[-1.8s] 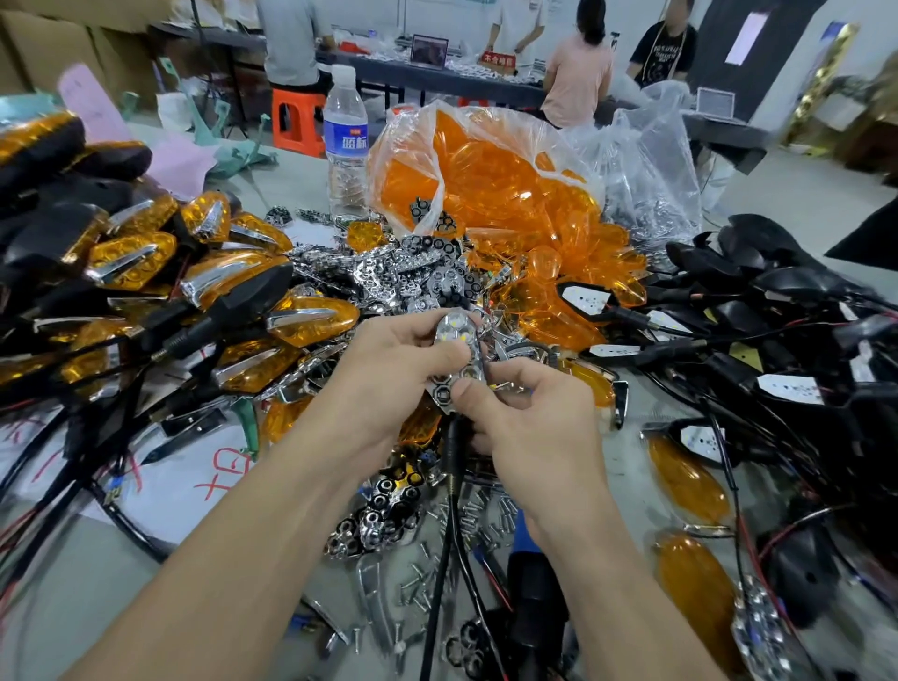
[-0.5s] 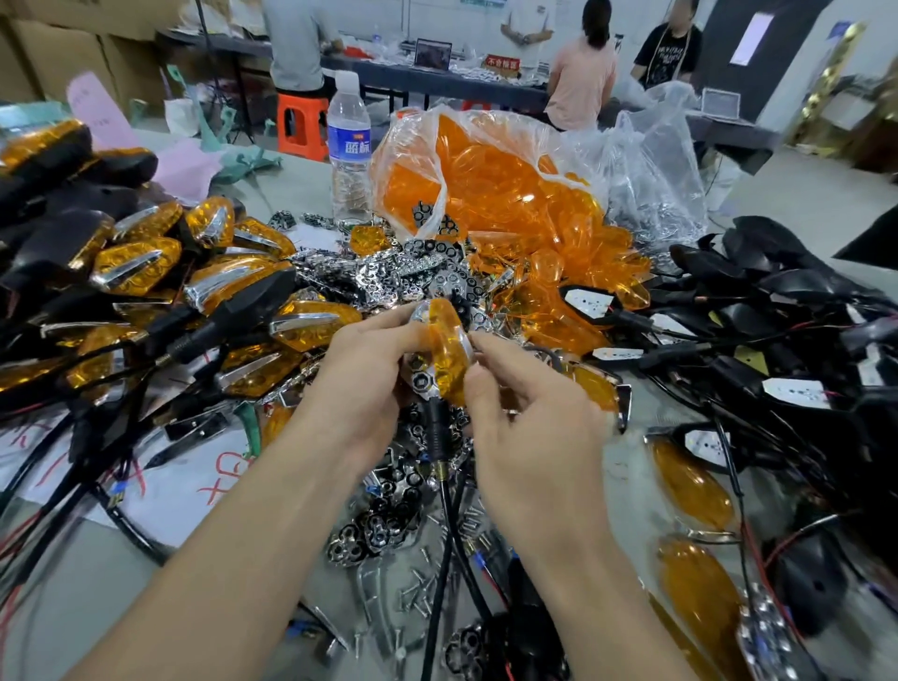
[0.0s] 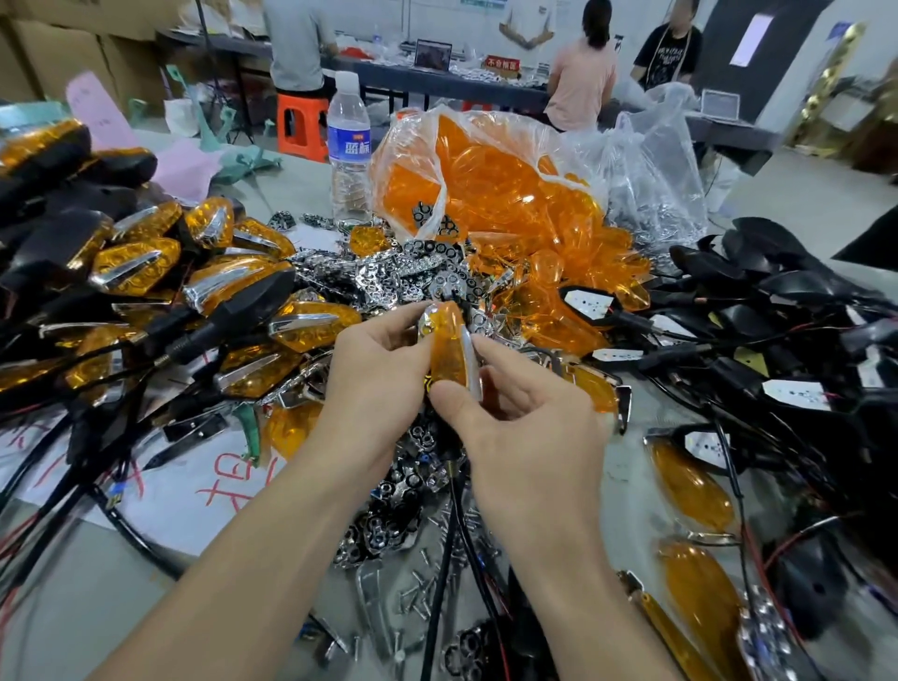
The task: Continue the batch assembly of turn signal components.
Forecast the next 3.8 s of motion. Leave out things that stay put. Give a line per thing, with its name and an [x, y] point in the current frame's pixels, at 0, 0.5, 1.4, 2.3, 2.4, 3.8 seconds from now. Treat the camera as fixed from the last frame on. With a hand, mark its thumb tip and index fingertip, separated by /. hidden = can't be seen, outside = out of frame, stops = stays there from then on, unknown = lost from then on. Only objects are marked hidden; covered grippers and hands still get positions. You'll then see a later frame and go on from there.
black turn signal housing with cable: [432, 376] [446, 374] [462, 345] [478, 381] [477, 381] [537, 334]
amber lens with chrome trim: [450, 348] [470, 353] [487, 350] [467, 349] [466, 351] [548, 353]
left hand: [449, 324]/[456, 307] [440, 342]/[472, 311] [486, 354]/[492, 300] [454, 281]/[484, 297] [446, 291]/[476, 305] [531, 358]/[535, 315]
right hand: [433, 387]/[441, 331] [452, 390]/[459, 341] [442, 400]/[467, 326] [465, 369]/[446, 344] [465, 372]/[447, 341] [538, 366]/[549, 318]

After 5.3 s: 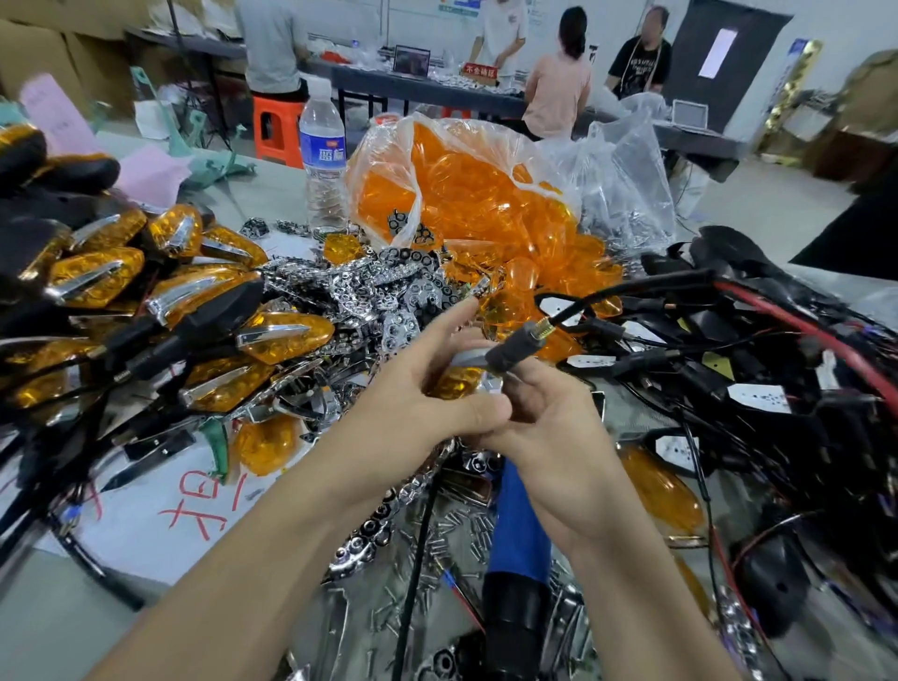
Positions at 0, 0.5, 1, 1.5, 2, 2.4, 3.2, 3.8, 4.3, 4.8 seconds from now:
black turn signal housing with cable: [484, 359] [491, 365] [507, 349] [516, 370] [511, 346] [509, 334] [461, 354] [454, 372] [458, 381] [406, 388]
amber lens with chrome trim: [463, 382] [469, 384] [492, 377] [490, 388] [488, 367] [498, 359] [433, 377] hidden hidden hidden
left hand: [503, 414]/[500, 318] [504, 391]/[525, 349] [492, 391]/[492, 328] [494, 395]/[505, 333] [468, 365]/[473, 317] [466, 345]/[471, 308] [409, 323]/[410, 324] [435, 330]/[444, 321] [447, 352]/[464, 343] [389, 321]/[419, 335]
right hand: [459, 430]/[458, 357] [476, 430]/[478, 379] [484, 398]/[486, 340] [503, 403]/[509, 346] [523, 383]/[496, 338] [509, 379]/[520, 326] [453, 401]/[467, 347] [433, 389]/[428, 365] [427, 391]/[425, 382] [489, 346]/[469, 407]

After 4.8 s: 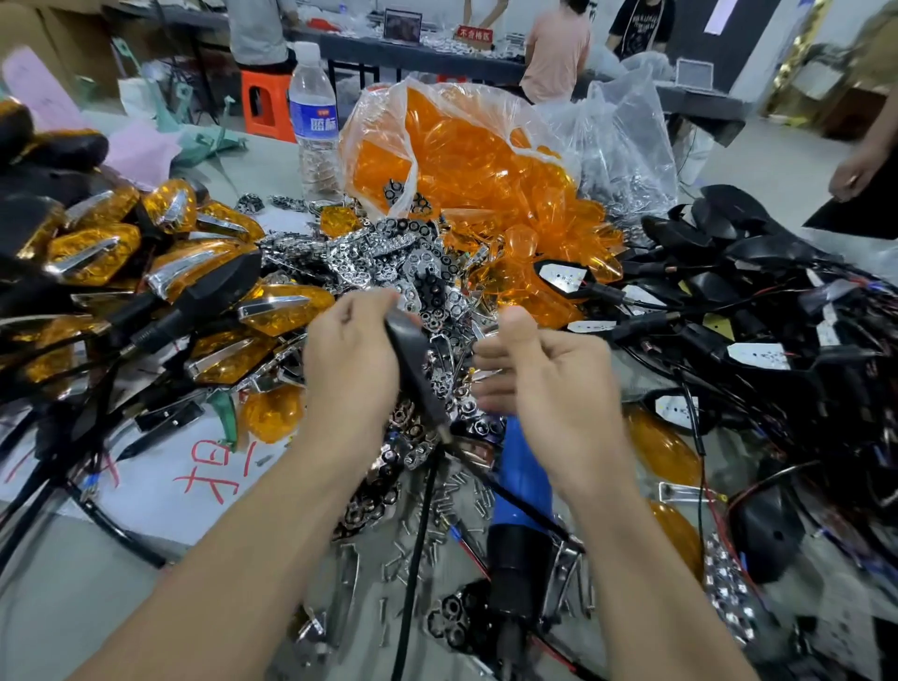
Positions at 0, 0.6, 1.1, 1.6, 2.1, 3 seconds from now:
black turn signal housing with cable: [408, 354] [398, 364] [435, 394] [449, 406] [449, 414] [402, 356]
small silver screw: hidden hidden [474, 369] [459, 354] hidden hidden
blue electric screwdriver: [523, 491] [523, 491] [523, 491] [523, 491] [523, 491] [541, 443]
left hand: [389, 288]/[419, 301] [381, 306]/[429, 341] [436, 336]/[463, 357] [444, 336]/[439, 386] [444, 343]/[432, 392] [385, 305]/[432, 320]
right hand: [489, 309]/[471, 370] [448, 463]/[433, 459] [490, 374]/[476, 383] [463, 354]/[463, 369] [445, 376]/[450, 369] [497, 423]/[529, 439]

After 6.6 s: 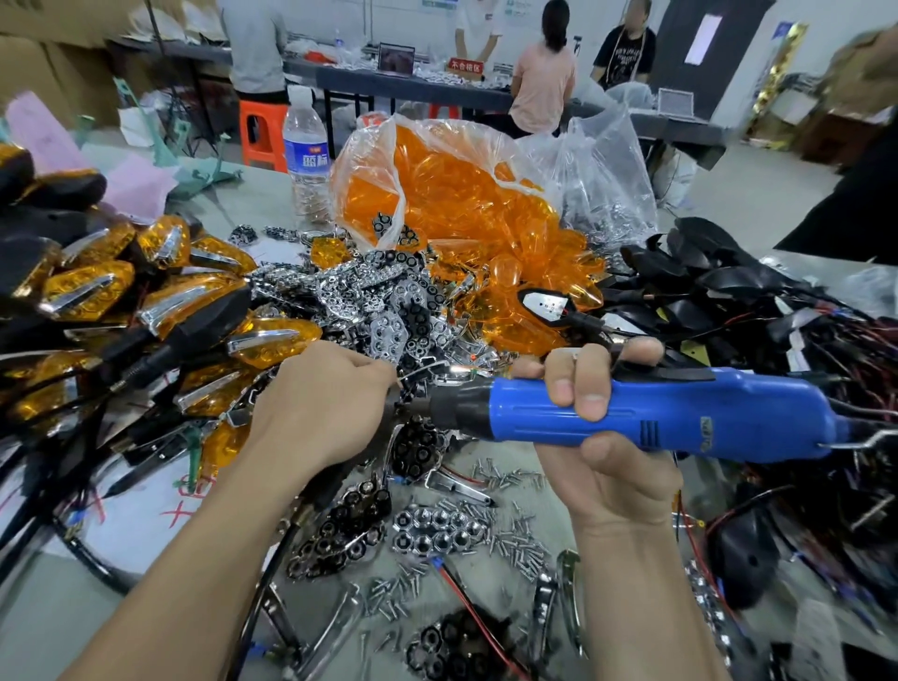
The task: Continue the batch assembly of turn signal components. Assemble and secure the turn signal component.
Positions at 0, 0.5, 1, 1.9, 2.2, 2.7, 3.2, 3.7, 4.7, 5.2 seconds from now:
black turn signal housing with cable: [379, 421] [336, 379] [386, 386] [358, 319] [206, 226] [164, 261] [127, 293] stops
amber lens with chrome trim: hidden hidden hidden [363, 286] [225, 203] [150, 247] [81, 287] stops
blue electric screwdriver: hidden [569, 410] [524, 440] [433, 425] stops
black housing with white LED board: [544, 305] [544, 305] [544, 305] [544, 305] [544, 305] [544, 305] [544, 305] [544, 306] [437, 364] [458, 373]
left hand: [385, 370]/[385, 402] [333, 334]/[370, 341] [379, 340]/[407, 329] [353, 286]/[347, 276] [213, 264]/[219, 288] [157, 288]/[133, 244] [378, 392]/[395, 333] [437, 378]/[469, 363] [432, 374]/[439, 341] [450, 388]/[486, 347]

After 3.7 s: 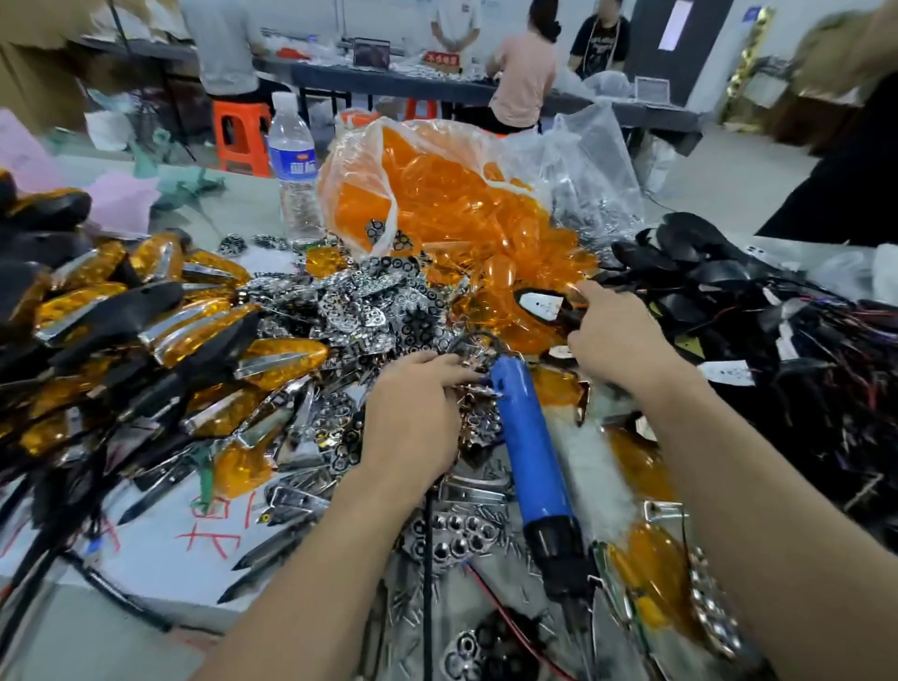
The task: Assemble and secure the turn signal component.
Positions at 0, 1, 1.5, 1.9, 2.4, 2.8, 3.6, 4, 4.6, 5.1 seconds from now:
black housing with white LED board: [542, 305] [443, 370] [465, 378] [464, 396] [462, 381] [441, 379] [378, 384] [385, 381] [403, 392] [405, 409]
chrome multi-hole reflector: hidden hidden hidden hidden hidden hidden [418, 326] [428, 397] [436, 374] [416, 389]
left hand: [442, 383]/[473, 366] [438, 380]/[445, 348] [459, 394]/[493, 353] [463, 385]/[495, 384] [459, 364]/[481, 363] [443, 362]/[467, 373] [376, 365]/[384, 354] [381, 365]/[390, 356] [407, 361]/[426, 372] [399, 350]/[407, 349]
right hand: [585, 337]/[574, 301] [461, 375]/[475, 413] [459, 386]/[470, 403] [459, 401]/[476, 404] [449, 395]/[444, 396] [433, 375]/[424, 390] [444, 334]/[408, 300] [472, 426]/[417, 398] [449, 404]/[457, 377] [432, 410]/[439, 404]

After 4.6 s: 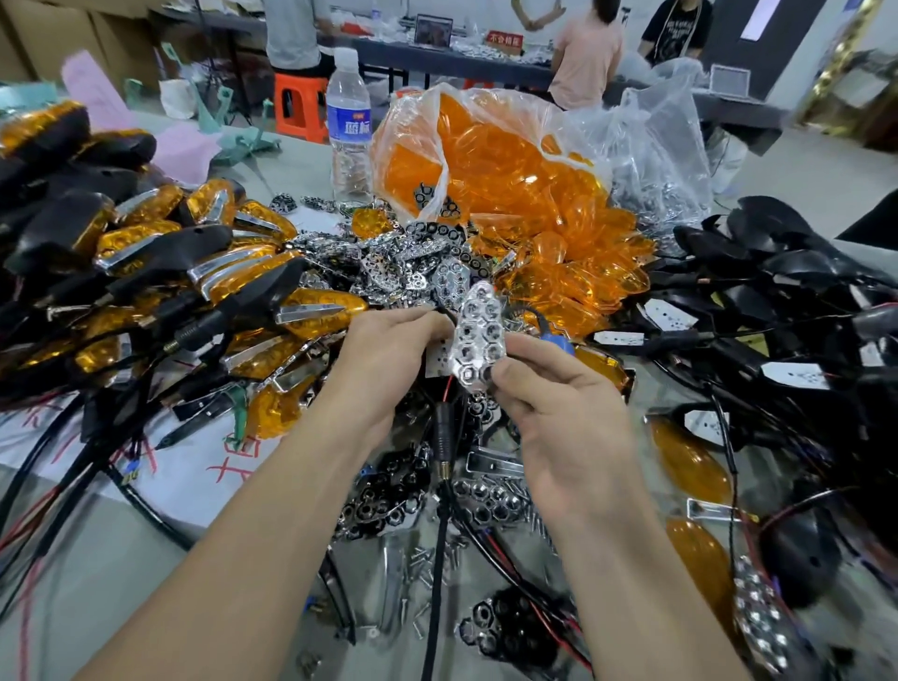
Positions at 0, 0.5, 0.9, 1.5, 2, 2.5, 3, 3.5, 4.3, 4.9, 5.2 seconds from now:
black housing with white LED board: [439, 357] [439, 376] [444, 381] [458, 380] [467, 379] [478, 373] [464, 369] [402, 360] [433, 381] [445, 392] [393, 380]
chrome multi-hole reflector: [477, 336] [455, 349] [454, 359] [461, 362] [462, 357] [472, 350] [457, 349] [398, 339] [433, 359] [445, 369] [394, 359]
plain amber lens: [688, 461] [688, 461] [688, 461] [688, 461] [688, 461] [688, 461] [688, 461] [688, 461] [665, 430] [649, 459] [637, 431]
left hand: [447, 323]/[466, 336] [440, 312]/[448, 313] [456, 325]/[469, 322] [462, 346]/[487, 330] [455, 336]/[482, 320] [468, 333]/[490, 318] [467, 341]/[476, 322] [407, 328]/[402, 307] [445, 346]/[441, 326] [460, 362]/[460, 339] [407, 353]/[408, 323]
right hand: [488, 369]/[499, 341] [470, 374]/[478, 366] [464, 358]/[476, 380] [463, 366]/[481, 365] [459, 372]/[469, 365] [466, 372]/[483, 343] [463, 375]/[469, 357] [523, 424]/[497, 378] [677, 450]/[621, 416] [654, 478]/[631, 430] [633, 461]/[635, 396]

